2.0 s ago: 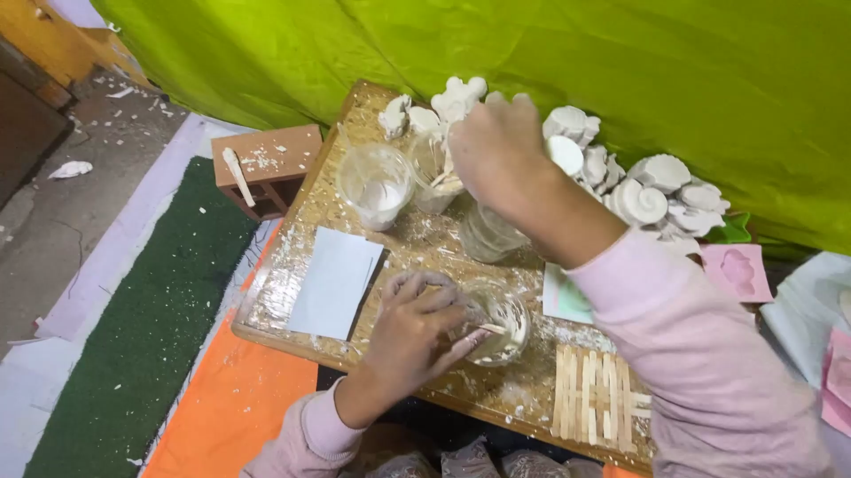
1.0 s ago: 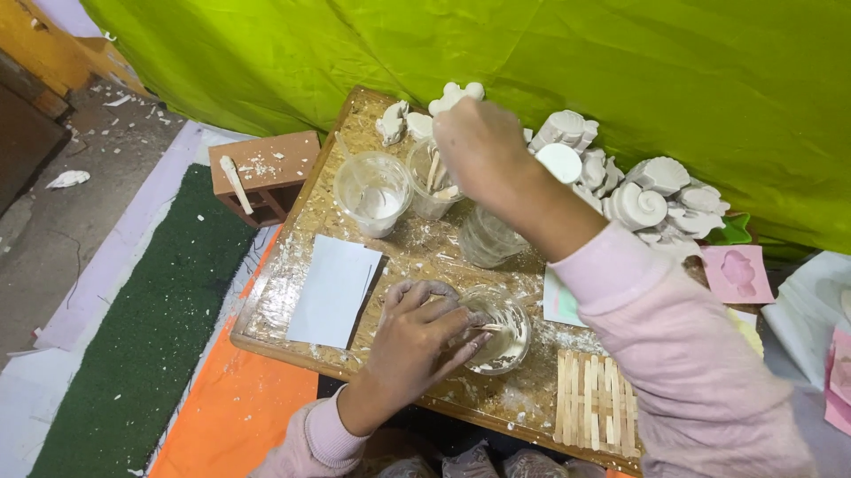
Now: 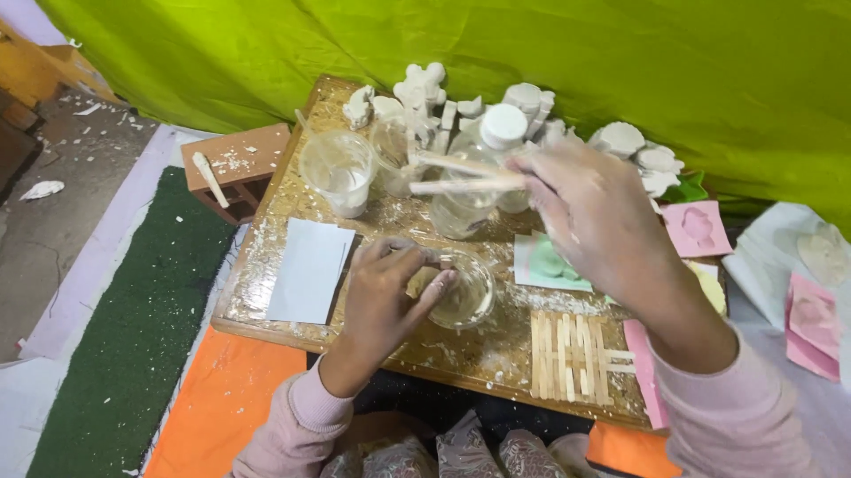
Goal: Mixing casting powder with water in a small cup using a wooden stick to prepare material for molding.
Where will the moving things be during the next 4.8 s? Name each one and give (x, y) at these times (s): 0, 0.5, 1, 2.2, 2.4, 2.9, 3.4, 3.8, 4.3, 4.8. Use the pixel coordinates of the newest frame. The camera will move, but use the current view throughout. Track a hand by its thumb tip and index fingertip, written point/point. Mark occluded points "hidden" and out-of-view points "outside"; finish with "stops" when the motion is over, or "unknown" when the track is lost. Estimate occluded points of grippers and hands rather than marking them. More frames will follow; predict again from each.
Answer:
plaster-coated wooden stirring stick: (449, 271) (450, 268) (450, 268) (451, 235) (451, 236) (449, 237) (445, 249) (447, 234) stops
wooden craft stick: (465, 179) (532, 299) hidden (477, 261) (477, 256) (474, 297) (476, 276) (473, 253) (482, 265) (485, 262)
left hand: (453, 275)/(435, 269) (454, 277)/(440, 275) (461, 273)/(440, 274) (450, 232)/(444, 231) (451, 234)/(447, 234) (447, 231)/(444, 231) (447, 238)/(445, 248) (439, 236)/(462, 231) (454, 239)/(457, 244) (448, 235)/(458, 237)
right hand: (527, 178)/(509, 160) (567, 314)/(555, 302) (555, 326)/(549, 315) (512, 247)/(531, 273) (525, 254)/(511, 254) (523, 274)/(503, 280) (531, 245)/(497, 260) (526, 220)/(512, 238) (548, 253)/(505, 258) (551, 241)/(512, 248)

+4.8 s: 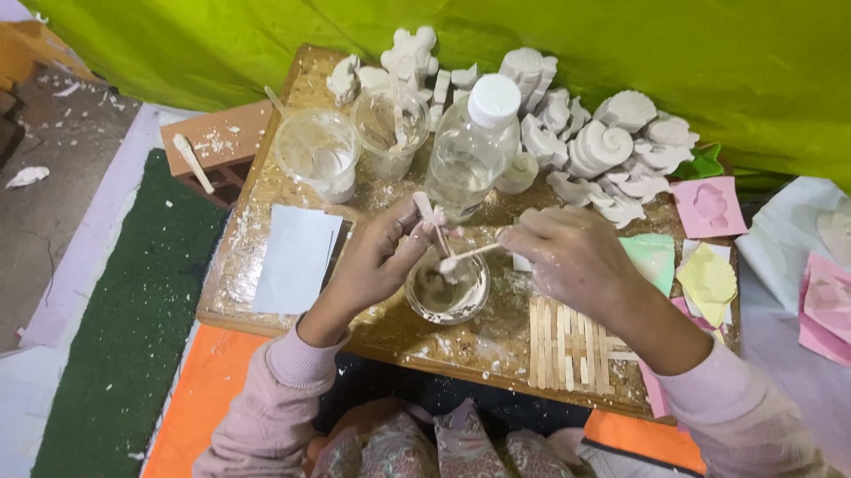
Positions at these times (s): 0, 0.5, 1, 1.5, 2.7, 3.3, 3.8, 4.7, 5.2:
plaster-coated wooden stirring stick: (435, 230) (435, 226) (438, 221) (447, 228) (434, 250) (443, 254) (457, 258) (439, 262) (433, 263)
wooden craft stick: (475, 252) (483, 246) (490, 267) (478, 260) (473, 282) (484, 279) (502, 287) (434, 103) (376, 125)
left hand: (430, 228)/(442, 228) (425, 223)/(441, 223) (431, 216)/(445, 217) (446, 228)/(450, 231) (431, 246)/(426, 250) (443, 262)/(433, 236) (451, 271)/(449, 251) (431, 275)/(429, 253) (433, 270)/(415, 243)
right hand: (547, 228)/(504, 236) (559, 229)/(516, 235) (564, 264)/(520, 254) (545, 256)/(509, 257) (513, 272)/(513, 292) (517, 282)/(509, 269) (543, 286)/(536, 285) (461, 56)/(460, 66) (355, 87)/(369, 85)

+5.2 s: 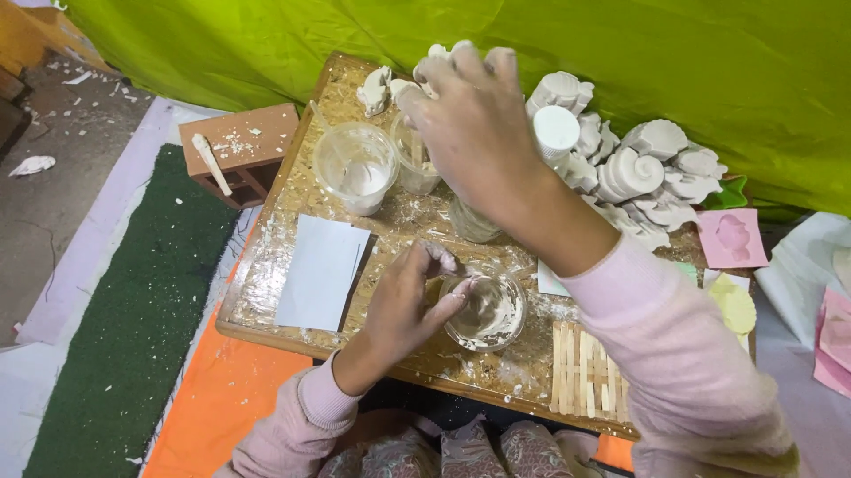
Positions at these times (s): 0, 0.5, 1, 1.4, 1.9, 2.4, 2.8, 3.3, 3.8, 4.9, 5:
clear plastic mixing cup: (484, 309) (484, 309) (481, 333) (491, 348) (482, 341) (477, 339) (479, 343) (489, 339) (483, 325) (475, 310) (475, 310)
plaster-coated wooden stirring stick: (465, 285) (488, 297) (496, 323) (521, 358) hidden hidden hidden (510, 341) (511, 356) hidden hidden
wooden craft stick: (418, 143) (402, 134) stops
clear plastic water bottle: (485, 210) (485, 210) (485, 210) (485, 210) (485, 210) (485, 210) (485, 210) (485, 210) (485, 210) (624, 296) (618, 328)
white bottle cap: (556, 130) (556, 130) (556, 130) (556, 130) (556, 130) (556, 130) (556, 130) (556, 130) (556, 130) (558, 230) (556, 269)
left hand: (464, 292)/(449, 265) (466, 317)/(440, 245) (482, 339)/(488, 297) (483, 346)/(498, 306) (481, 341)/(486, 303) (474, 338)/(484, 302) (475, 333)/(485, 304) (475, 346)/(484, 299) (475, 341)/(480, 295) (518, 279)/(567, 259) (517, 282)/(568, 287)
right hand: (405, 108)/(419, 106) (536, 295)/(519, 281) (536, 326)/(532, 324) (552, 375)/(543, 365) (514, 345)/(520, 349) (491, 340)/(492, 342) (506, 350)/(517, 352) (534, 345)/(524, 342) (525, 375)/(535, 347) (553, 320)/(628, 215) (559, 347)/(614, 249)

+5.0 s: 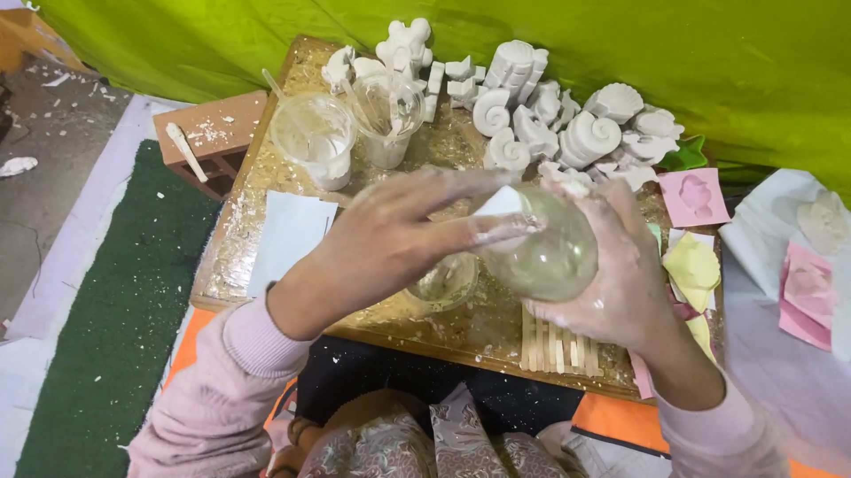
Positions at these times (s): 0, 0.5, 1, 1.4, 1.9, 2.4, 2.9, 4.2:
clear plastic water bottle: (539, 242) (539, 290) (530, 302) (527, 300) (524, 299) (525, 300) (526, 300) (532, 237)
white bottle cap: (503, 216) (497, 263) (381, 243) (377, 260) (378, 260) (378, 262) (378, 263) (505, 200)
left hand: (460, 223)/(502, 220) (485, 240)/(476, 228) (347, 221)/(397, 233) (342, 245)/(392, 246) (339, 247)/(392, 247) (338, 252)/(395, 243) (340, 251)/(397, 244) (495, 218)/(493, 154)
right hand: (508, 286)/(545, 184) (532, 338)/(544, 239) (536, 341)/(539, 259) (538, 349)/(537, 259) (531, 341)/(534, 254) (536, 343)/(537, 259) (534, 345)/(531, 255) (498, 284)/(541, 184)

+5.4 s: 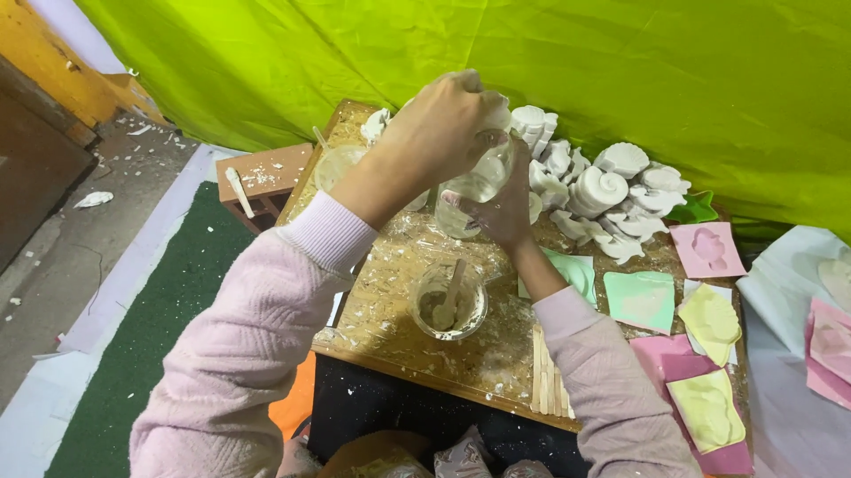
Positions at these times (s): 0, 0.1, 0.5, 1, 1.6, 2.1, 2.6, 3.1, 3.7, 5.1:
clear plastic mixing cup: (449, 300) (449, 300) (449, 300) (440, 300) (464, 342) (460, 330) (450, 336) (450, 338) (464, 320) (463, 330)
plaster-coated wooden stirring stick: (452, 289) (452, 289) (452, 289) (447, 294) (484, 334) (469, 340) hidden hidden hidden (476, 323)
left hand: (497, 132)/(496, 107) (501, 130)/(485, 105) (496, 130)/(497, 82) (454, 350)/(419, 265) (453, 346)/(452, 303) (452, 347)/(453, 300) (446, 343)/(453, 312) (446, 344)/(455, 311) (442, 346)/(446, 307) (439, 349)/(451, 297)
right hand: (445, 194)/(487, 125) (447, 192)/(484, 134) (441, 198)/(494, 114) (454, 278)/(459, 261) (507, 355)/(511, 358) (486, 347)/(487, 353) (463, 330)/(473, 337) (469, 335)/(480, 343) (478, 333)/(489, 335) (497, 333)/(504, 326)

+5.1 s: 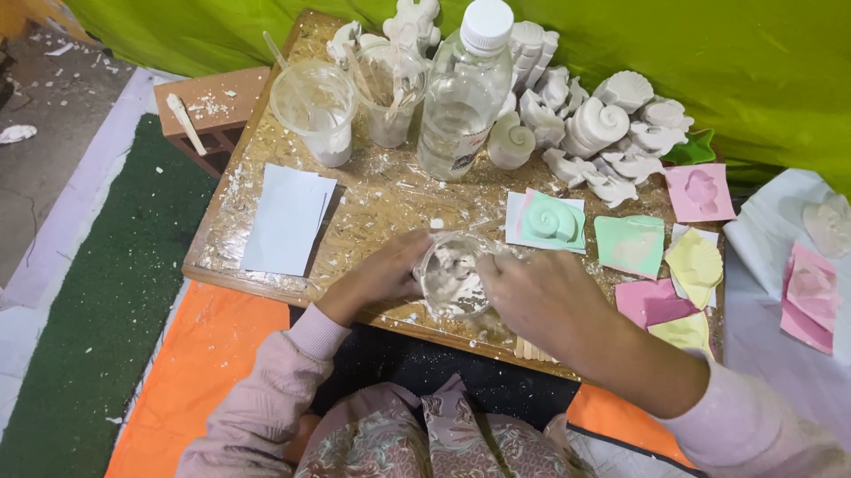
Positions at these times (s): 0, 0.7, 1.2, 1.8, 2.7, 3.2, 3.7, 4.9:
clear plastic mixing cup: (457, 276) (444, 285) (438, 285) (452, 283) (453, 265) (439, 256) (440, 250) (460, 280)
plaster-coated wooden stirring stick: (476, 270) hidden hidden (460, 272) (472, 271) (491, 283) (470, 270) (487, 269)
left hand: (432, 296)/(444, 241) (443, 302)/(447, 258) (440, 302)/(450, 268) (438, 299)/(446, 259) (471, 304)/(450, 239) (464, 282)/(439, 231) (468, 287)/(439, 225) (476, 299)/(449, 241)
right hand: (498, 279)/(505, 272) (462, 296)/(464, 296) (448, 277)/(465, 292) (492, 259)/(496, 270) (502, 277)/(522, 304) (540, 292)/(546, 316) (495, 284)/(501, 285) (530, 283)/(541, 294)

